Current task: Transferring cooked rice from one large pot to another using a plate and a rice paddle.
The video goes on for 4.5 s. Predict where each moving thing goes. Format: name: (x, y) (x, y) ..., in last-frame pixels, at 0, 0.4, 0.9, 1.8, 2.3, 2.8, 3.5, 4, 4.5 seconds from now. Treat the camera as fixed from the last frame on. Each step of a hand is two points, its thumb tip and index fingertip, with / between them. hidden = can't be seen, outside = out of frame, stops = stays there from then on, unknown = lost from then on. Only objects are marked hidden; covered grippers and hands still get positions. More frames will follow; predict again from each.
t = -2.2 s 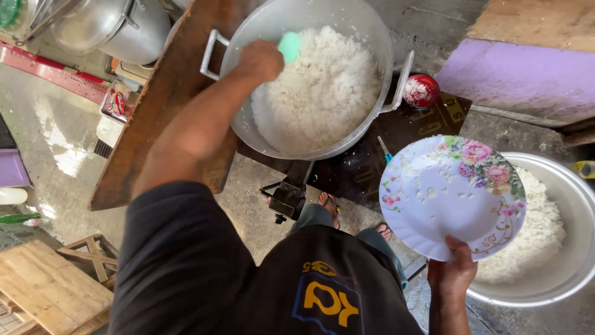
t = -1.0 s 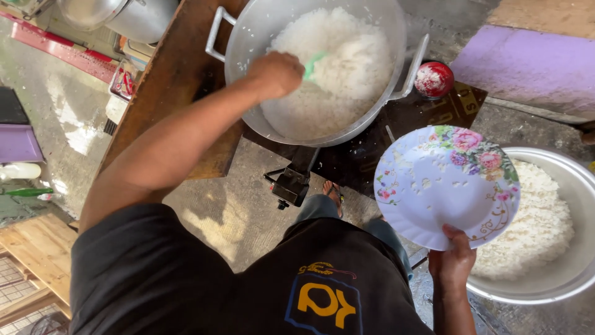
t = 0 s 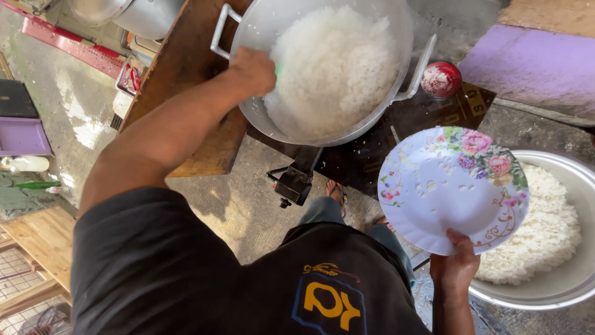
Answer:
floral plate: (454, 191) (456, 187) (448, 191) (448, 190) (466, 182) (465, 187) (454, 182) (448, 180) (443, 183)
mint green rice paddle: (278, 69) (300, 82) (301, 69) (294, 76) (289, 81) (337, 57) (313, 57) (371, 84) (321, 33)
left hand: (252, 77)/(254, 88) (297, 67)/(281, 78) (293, 73)/(284, 84) (260, 76)/(253, 80) (258, 76)/(250, 87) (315, 56)/(314, 53) (286, 61)/(291, 63) (340, 83)/(341, 91) (289, 33)/(300, 44)
right hand: (452, 234)/(468, 211) (454, 231)/(472, 206) (447, 234)/(464, 213) (446, 233)/(461, 213) (465, 226)/(482, 203) (460, 231)/(475, 212) (445, 225)/(466, 201) (441, 222)/(463, 200) (438, 226)/(461, 203)

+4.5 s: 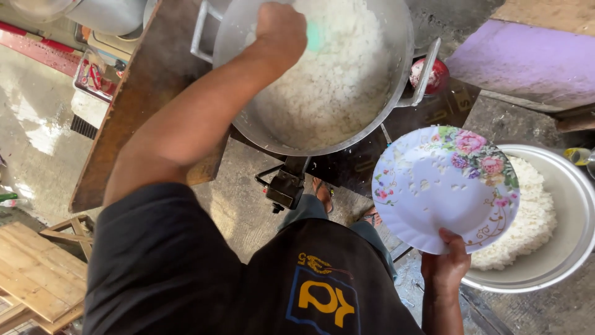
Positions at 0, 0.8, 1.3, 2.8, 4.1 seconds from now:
floral plate: (445, 190) (453, 193) (446, 185) (451, 185) (458, 185)
mint green rice paddle: (312, 36) (358, 27) (301, 87) hidden hidden
left hand: (277, 36)/(291, 48) (336, 29)/(339, 29) (275, 61)/(280, 70) (286, 83)/(281, 93) (280, 87)/(275, 94)
right hand: (444, 235)/(461, 208) (452, 239)/(466, 211) (444, 230)/(460, 203) (454, 233)/(472, 205) (461, 231)/(467, 209)

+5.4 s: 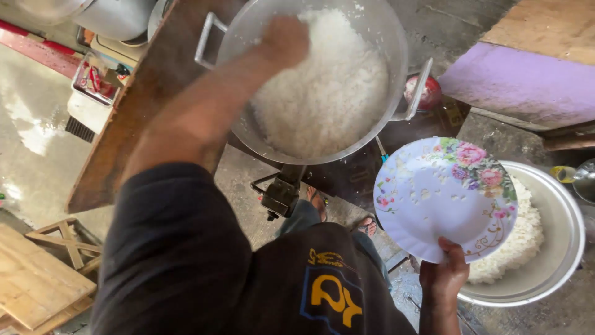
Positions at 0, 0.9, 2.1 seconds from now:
floral plate: (445, 199) (438, 197) (445, 240)
left hand: (300, 41)/(300, 41) (271, 70)/(268, 75) (233, 143)/(239, 142)
right hand: (444, 242)/(458, 215) (439, 244)/(458, 216) (449, 287)/(465, 254)

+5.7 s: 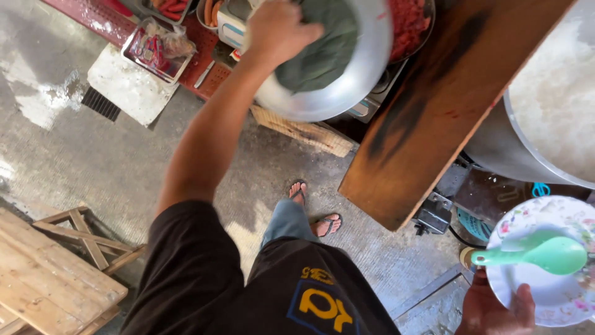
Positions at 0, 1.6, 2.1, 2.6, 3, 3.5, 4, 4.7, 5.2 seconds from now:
floral plate: (549, 261) hidden (337, 215) outside outside outside outside outside (593, 60)
mint green rice paddle: (537, 255) hidden (328, 220) (408, 330) outside outside outside outside outside
metal pot lid with green leaf lining: (321, 48) (206, 52) (214, 50) (259, 88) hidden hidden hidden hidden hidden
left hand: (318, 28)/(291, 39) (217, 61)/(211, 67) (221, 72)/(220, 66) (302, 211)/(306, 207) outside outside (578, 283)/(549, 258) outside outside

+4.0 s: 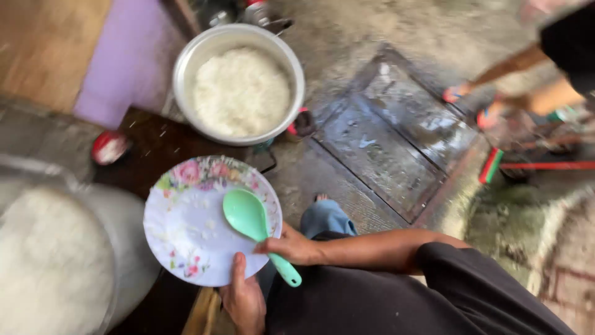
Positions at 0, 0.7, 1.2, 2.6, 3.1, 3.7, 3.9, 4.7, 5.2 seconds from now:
floral plate: (213, 221) outside (6, 281) (76, 254) (4, 287) (17, 205) (91, 123) (204, 56) (252, 54)
mint green rice paddle: (255, 228) (234, 203) (168, 172) (140, 170) (92, 161) (109, 123) (207, 71) (312, 55) (310, 56)
left hand: (237, 256)/(230, 251) outside outside (11, 270)/(43, 273) outside outside (34, 152)/(70, 162) (195, 70)/(188, 59) (246, 70)/(240, 58)
right hand: (257, 249)/(247, 232) (260, 201)/(250, 228) (194, 174)/(195, 181) (173, 177)/(145, 174) (149, 172)/(113, 156) (162, 151)/(135, 126) (231, 99)/(219, 90) (305, 78)/(307, 77) (304, 76)/(307, 74)

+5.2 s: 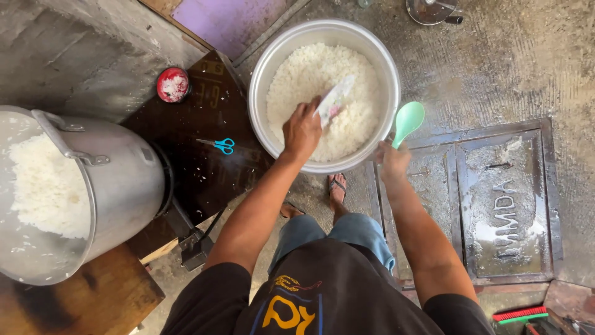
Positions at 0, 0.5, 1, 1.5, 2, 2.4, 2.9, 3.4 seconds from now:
floral plate: (335, 100) (366, 113) (307, 52) (315, 121) (306, 112) (307, 109) (295, 125) (287, 111)
mint green rice paddle: (406, 124) (409, 120) (411, 119) (409, 121) (409, 120) (411, 118) (381, 100) (359, 106)
left hand: (316, 111)/(318, 97) (344, 128)/(351, 114) (292, 67)/(290, 57) (297, 130)/(301, 120) (284, 125)/(293, 109) (280, 127)/(292, 111) (280, 133)/(295, 121) (269, 123)/(285, 111)
right hand: (381, 140)/(388, 137) (383, 141)/(388, 140) (382, 141)/(391, 131) (384, 142)/(390, 136) (383, 139)/(391, 133) (383, 139)/(393, 132) (379, 124)/(383, 116) (374, 128)/(372, 114)

